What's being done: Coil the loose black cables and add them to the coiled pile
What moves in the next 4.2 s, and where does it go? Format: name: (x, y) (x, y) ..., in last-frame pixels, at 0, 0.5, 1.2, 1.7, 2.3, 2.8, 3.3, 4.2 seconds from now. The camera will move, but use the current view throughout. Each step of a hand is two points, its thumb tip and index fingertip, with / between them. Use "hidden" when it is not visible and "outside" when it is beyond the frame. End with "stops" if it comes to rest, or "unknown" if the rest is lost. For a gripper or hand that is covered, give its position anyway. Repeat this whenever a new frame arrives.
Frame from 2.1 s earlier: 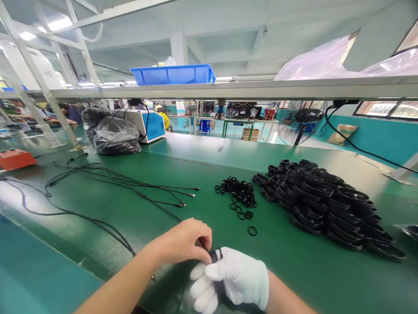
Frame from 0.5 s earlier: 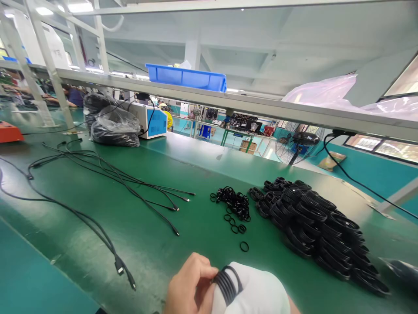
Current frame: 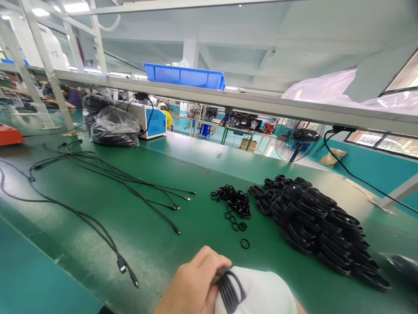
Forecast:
black cable: (229, 292) (227, 297) (212, 264) (213, 270) (207, 267) (210, 269) (208, 270) (223, 262)
left hand: (215, 278)/(230, 273) (216, 280)/(233, 278) (203, 255)/(218, 258) (208, 256)/(211, 251) (193, 257)/(208, 257) (198, 253)/(210, 254) (197, 256)/(213, 256) (211, 246)/(224, 252)

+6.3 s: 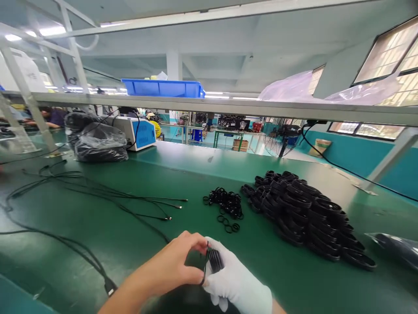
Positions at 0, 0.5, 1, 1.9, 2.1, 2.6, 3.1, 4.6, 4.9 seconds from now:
black cable: (215, 263) (208, 256) (218, 262) (218, 264) (208, 267) (203, 263) (205, 261) (201, 271) (201, 268)
right hand: (203, 285)/(208, 240) (198, 270)/(203, 242) (218, 292)/(210, 254) (220, 287)/(196, 257) (218, 263)/(196, 260) (210, 247)/(192, 258) (199, 274)/(199, 256) (196, 302)/(190, 268) (196, 293)/(189, 264)

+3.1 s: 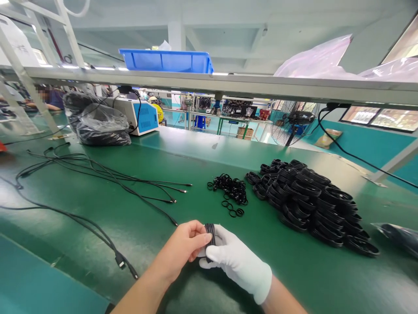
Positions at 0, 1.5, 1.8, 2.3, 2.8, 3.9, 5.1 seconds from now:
black cable: (210, 242) (206, 251) (205, 248) (205, 245) (201, 252) (201, 262) (209, 255)
black rubber band: hidden hidden hidden hidden (202, 251) (202, 260) hidden
left hand: (212, 233)/(206, 239) (195, 241)/(206, 241) (193, 239)/(205, 238) (196, 234)/(204, 234) (195, 233)/(208, 229) (196, 240)/(212, 244) (201, 239)/(212, 237)
right hand: (205, 254)/(203, 237) (202, 279)/(194, 248) (201, 270)/(194, 244) (202, 262)/(197, 241) (210, 251)/(208, 248) (210, 258)/(213, 261) (209, 262)/(196, 242)

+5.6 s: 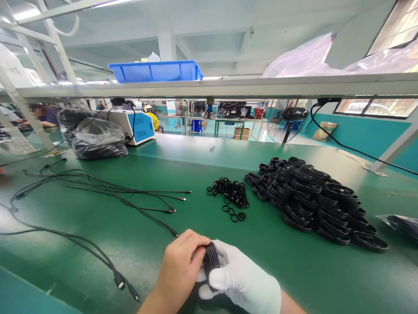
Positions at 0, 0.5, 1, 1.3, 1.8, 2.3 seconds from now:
black cable: (211, 263) (213, 254) (214, 256) (219, 256) (212, 248) (211, 262)
black rubber band: hidden hidden hidden (218, 252) (211, 246) (210, 259)
left hand: (200, 244)/(212, 245) (200, 240)/(207, 238) (208, 254)/(208, 266) (202, 242)/(209, 236) (200, 235)/(205, 229) (194, 233)/(197, 231)
right hand: (209, 286)/(200, 254) (213, 271)/(204, 245) (214, 272)/(202, 249) (228, 254)/(201, 250) (211, 263)/(205, 241) (226, 234)/(224, 223)

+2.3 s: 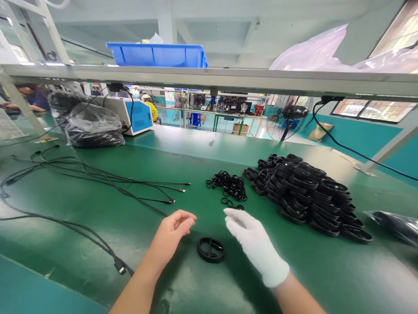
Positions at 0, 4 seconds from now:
black cable: (46, 218) (133, 254)
left hand: (194, 222)/(198, 220) (143, 239)/(147, 242)

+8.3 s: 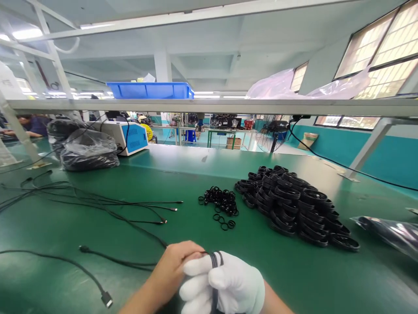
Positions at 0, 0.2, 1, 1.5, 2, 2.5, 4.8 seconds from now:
black cable: (214, 270) (219, 256) (203, 280) (211, 259) (193, 300) (199, 296) (196, 310)
left hand: (196, 256)/(203, 263) (184, 268)/(192, 272) (185, 262)/(192, 271) (188, 291)/(196, 301) (186, 290)/(183, 280) (188, 272)/(188, 282) (186, 289)/(206, 289)
right hand: (216, 279)/(189, 272) (222, 249)/(210, 245) (203, 276)/(190, 273) (201, 247)/(197, 238) (184, 306)/(169, 312) (190, 291)/(175, 309) unknown

